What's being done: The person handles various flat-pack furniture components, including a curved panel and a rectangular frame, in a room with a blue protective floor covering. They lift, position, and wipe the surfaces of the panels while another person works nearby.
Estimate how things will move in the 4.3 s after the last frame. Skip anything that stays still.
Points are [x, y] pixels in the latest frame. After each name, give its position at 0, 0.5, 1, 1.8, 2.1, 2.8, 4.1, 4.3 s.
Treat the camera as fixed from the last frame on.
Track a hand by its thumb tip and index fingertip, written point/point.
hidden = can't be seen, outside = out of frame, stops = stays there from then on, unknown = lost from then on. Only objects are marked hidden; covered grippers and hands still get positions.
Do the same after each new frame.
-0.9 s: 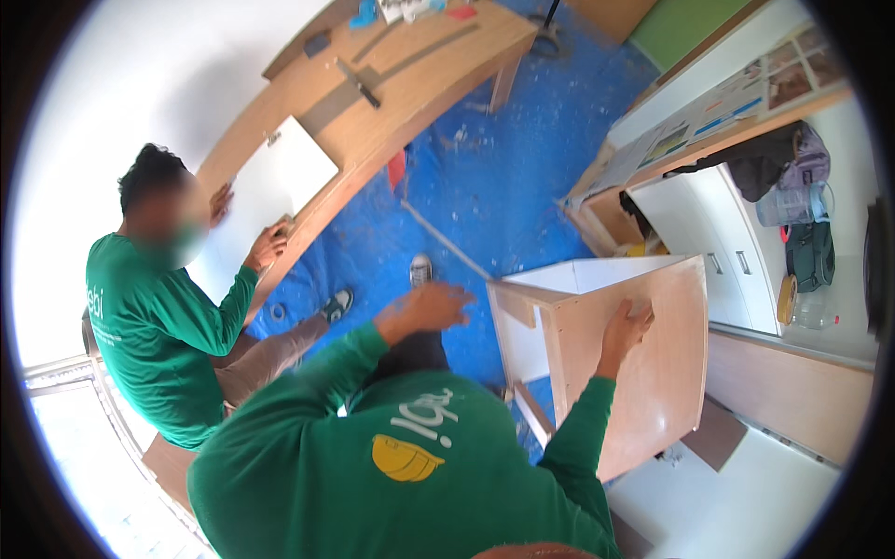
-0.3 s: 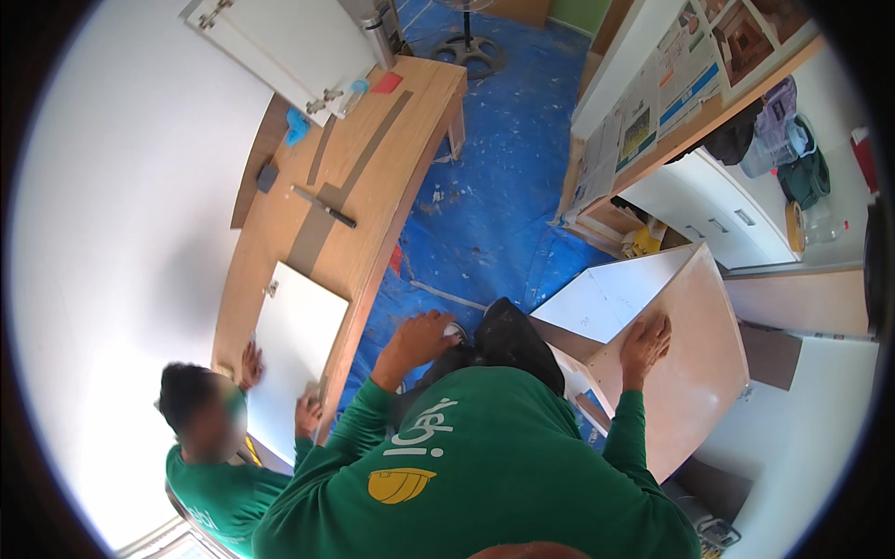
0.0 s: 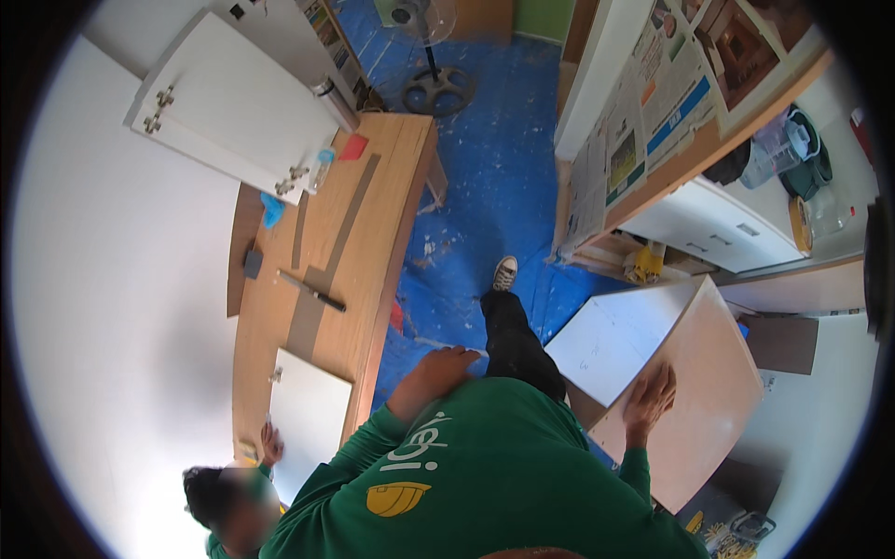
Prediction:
left hand: [473, 379]/[475, 354] [504, 216]/[502, 209] [508, 180]/[504, 179] [456, 108]/[459, 116] [453, 112]/[456, 118] [524, 64]/[527, 67] [405, 29]/[407, 29] [343, 46]/[345, 47]
right hand: [644, 377]/[668, 365] [599, 267]/[606, 259] [561, 191]/[563, 195] [561, 86]/[565, 94] [549, 44]/[555, 50] outside [368, 0]/[373, 0] outside

